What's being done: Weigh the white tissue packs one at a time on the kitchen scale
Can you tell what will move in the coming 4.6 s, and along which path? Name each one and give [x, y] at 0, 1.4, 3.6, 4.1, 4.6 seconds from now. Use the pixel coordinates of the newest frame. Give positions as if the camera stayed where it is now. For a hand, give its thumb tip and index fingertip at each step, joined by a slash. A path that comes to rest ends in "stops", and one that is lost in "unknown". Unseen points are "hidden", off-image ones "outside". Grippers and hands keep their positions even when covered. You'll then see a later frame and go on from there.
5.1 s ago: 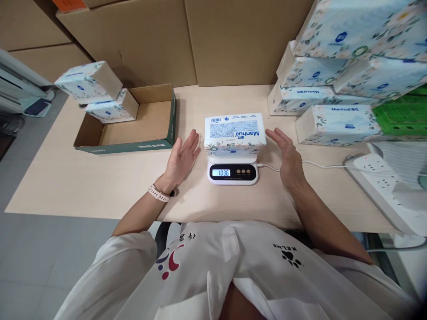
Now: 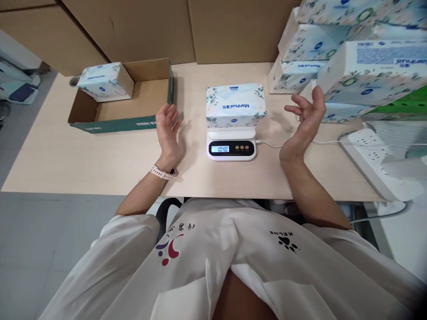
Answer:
white floral tissue pack: [106, 82] [106, 82] [106, 85] [113, 60] outside
left hand: [156, 111]/[168, 106] [164, 113]/[178, 108] [99, 83]/[95, 84] unknown
right hand: [311, 116]/[313, 86] [316, 120]/[308, 91] [226, 70]/[217, 50] unknown

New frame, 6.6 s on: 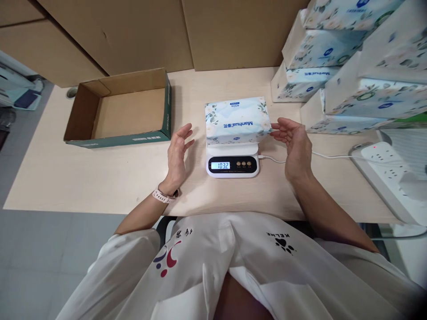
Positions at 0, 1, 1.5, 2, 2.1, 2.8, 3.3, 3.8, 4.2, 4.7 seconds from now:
white floral tissue pack: [399, 50] [399, 50] [399, 50] [399, 50] [399, 50] [399, 50] [399, 50] [399, 50] outside [300, 104]
white floral tissue pack: [238, 120] [238, 120] [238, 120] [238, 120] [238, 120] [236, 121] [285, 105] [284, 106] [290, 114] [290, 114]
left hand: [178, 137]/[190, 126] [183, 144]/[199, 125] [185, 144]/[200, 125] [186, 145]/[201, 126] [187, 145]/[201, 126] [190, 137]/[201, 120] [264, 104]/[255, 96] [274, 97]/[274, 76] outside [230, 97]/[231, 62]
right hand: [301, 126]/[276, 120] [295, 130]/[271, 117] [285, 132]/[268, 117] [281, 133]/[267, 116] [281, 133]/[267, 116] [275, 136]/[265, 117] [309, 118]/[317, 96] [283, 126]/[298, 108] unknown

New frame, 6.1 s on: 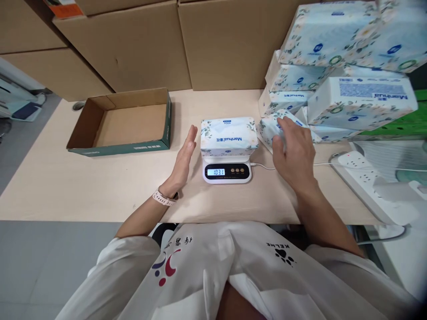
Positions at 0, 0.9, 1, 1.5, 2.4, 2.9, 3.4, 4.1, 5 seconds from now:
white floral tissue pack: [229, 136] [229, 136] [229, 136] [229, 136] [137, 105] [124, 125] [103, 110] [109, 108] [109, 108]
white floral tissue pack: [280, 130] [287, 134] [287, 134] [287, 134] [287, 134] [287, 134] [287, 134] [287, 134] [227, 132]
left hand: [191, 140]/[195, 122] [179, 134]/[197, 124] [180, 135]/[198, 124] [182, 136]/[197, 126] [116, 104]/[124, 97] [148, 133]/[143, 112] [136, 117]/[123, 99] [275, 91]/[275, 98] [202, 119]/[218, 125]
right hand: [274, 135]/[273, 118] [280, 144]/[257, 128] [279, 144]/[256, 128] [281, 144]/[256, 128] [159, 118]/[163, 95] [154, 145]/[161, 145] [156, 142]/[163, 146] [322, 160]/[317, 143] [254, 135]/[249, 112]

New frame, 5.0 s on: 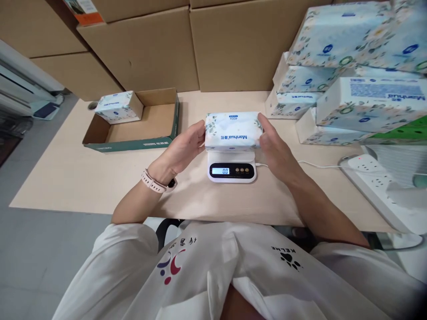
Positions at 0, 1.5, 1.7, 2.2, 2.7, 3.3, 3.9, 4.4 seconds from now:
left hand: [209, 117]/[225, 124] [181, 134]/[205, 133] [182, 134]/[205, 133] [182, 135]/[206, 134] [183, 135]/[206, 134] [183, 134]/[206, 134] [185, 135]/[207, 135] [186, 136]/[208, 136]
right hand: [260, 134]/[255, 111] [292, 128]/[283, 121] [290, 128]/[283, 122] [285, 130]/[280, 123] [284, 131]/[278, 124] [282, 132]/[277, 125] [282, 131]/[274, 127] [283, 129]/[273, 128]

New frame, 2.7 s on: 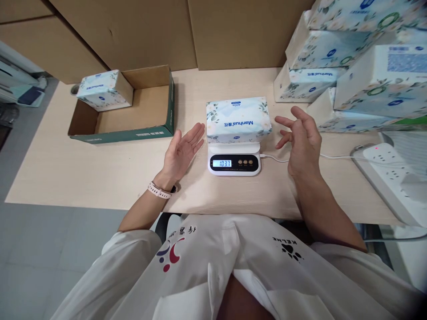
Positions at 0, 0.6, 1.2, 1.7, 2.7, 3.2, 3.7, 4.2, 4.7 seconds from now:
white floral tissue pack: [387, 81] [387, 81] [387, 81] [387, 81] [387, 81] [387, 81] [387, 81] [387, 81] [321, 85]
white floral tissue pack: [238, 119] [238, 119] [238, 119] [238, 119] [232, 117] [131, 90] [139, 86] [141, 82] [141, 82]
left hand: [178, 125]/[205, 123] [178, 124]/[205, 123] [181, 125]/[207, 124] [182, 126]/[207, 125] [202, 126]/[214, 107] [114, 84]/[118, 80] [152, 88]/[144, 71] [343, 26]/[352, 37] [299, 55]/[305, 60]
right hand: [296, 118]/[289, 109] [293, 119]/[287, 110] [293, 118]/[283, 113] [295, 116]/[282, 114] [261, 120]/[252, 110] [147, 98]/[149, 77] [160, 138]/[158, 131] unknown

